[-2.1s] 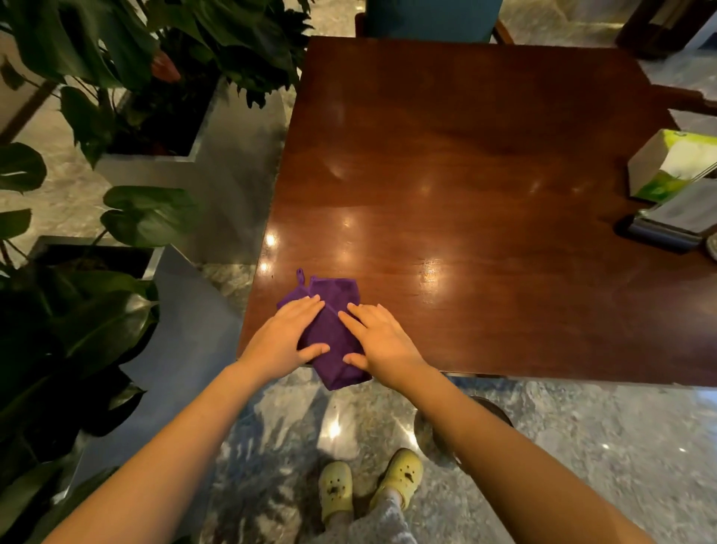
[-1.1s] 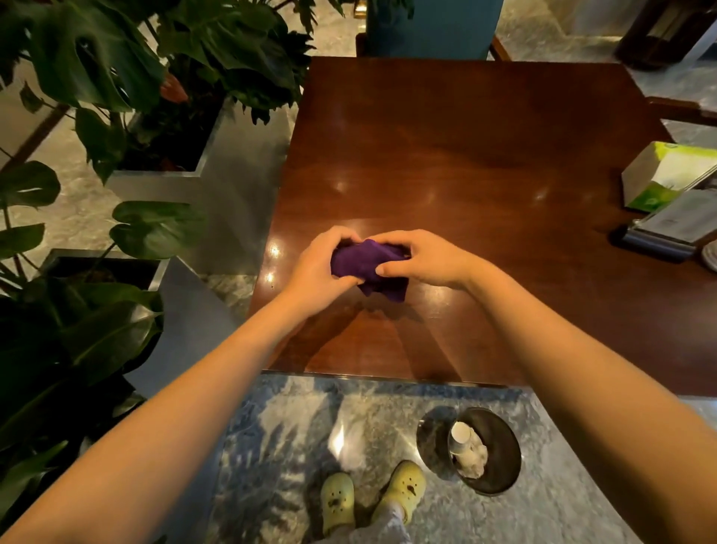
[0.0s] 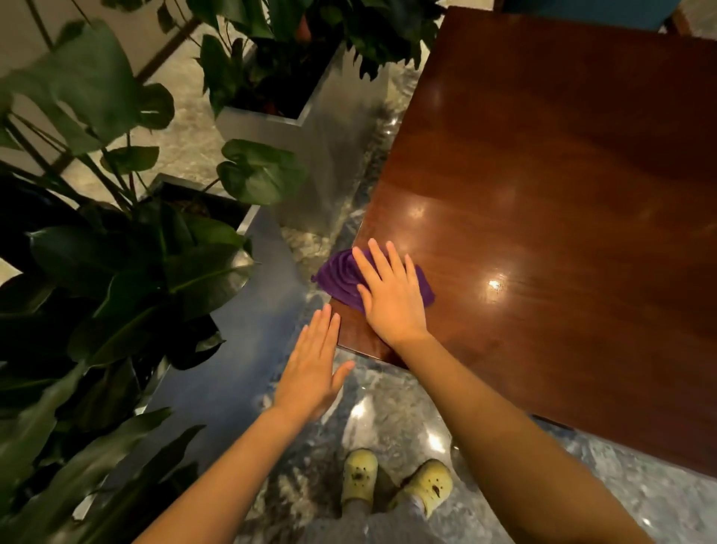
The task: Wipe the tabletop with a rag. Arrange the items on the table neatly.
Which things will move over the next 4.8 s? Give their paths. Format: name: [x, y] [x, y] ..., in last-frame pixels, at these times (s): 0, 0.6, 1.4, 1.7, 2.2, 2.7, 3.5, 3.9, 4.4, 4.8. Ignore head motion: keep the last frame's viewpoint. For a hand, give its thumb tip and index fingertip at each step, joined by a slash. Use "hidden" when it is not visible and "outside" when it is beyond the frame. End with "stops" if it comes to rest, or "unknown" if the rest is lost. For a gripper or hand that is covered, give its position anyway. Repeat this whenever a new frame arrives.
purple rag: [364, 280] [488, 329] [618, 373] [683, 391] [708, 424] outside outside outside outside outside
left hand: [357, 356]/[331, 311] [363, 362]/[335, 310] [547, 364]/[525, 309] [641, 363]/[635, 314] outside outside outside outside outside outside
right hand: [362, 288]/[359, 253] [479, 325]/[502, 293] [623, 358]/[630, 331] outside outside outside outside outside outside outside

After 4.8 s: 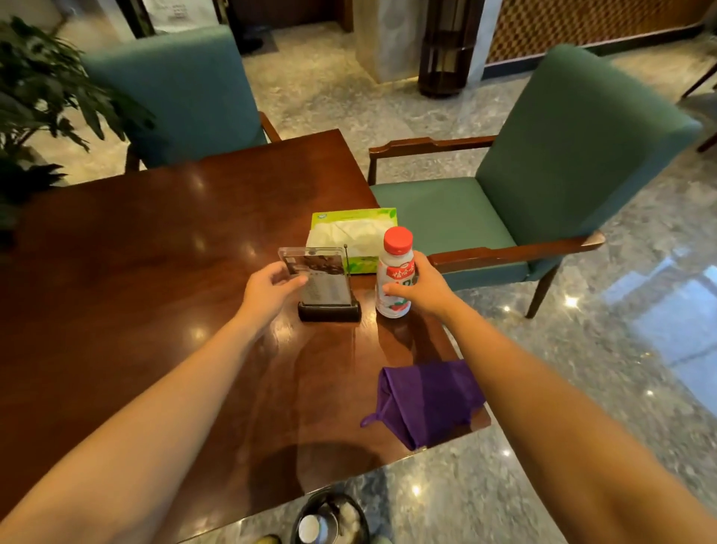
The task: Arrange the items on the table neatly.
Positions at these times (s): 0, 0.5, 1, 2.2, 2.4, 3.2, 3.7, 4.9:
acrylic menu stand with black base: [322, 284] [240, 293] outside outside outside outside stops
white drink bottle with red cap: [394, 274] [334, 267] [100, 283] [46, 294] stops
green tissue pack: [351, 238] [351, 238] [351, 238] [351, 238] [351, 238] [351, 238] [364, 244] [211, 258]
left hand: [306, 277]/[305, 270] [224, 285]/[223, 275] outside outside outside [269, 234]/[268, 207] [338, 260]/[338, 204] [173, 274]/[165, 227]
right hand: [386, 288]/[397, 257] [319, 280]/[330, 248] [73, 303]/[96, 265] [19, 321]/[52, 285] [46, 324]/[91, 283] [304, 241]/[323, 200] [370, 253]/[375, 200] [214, 253]/[206, 209]

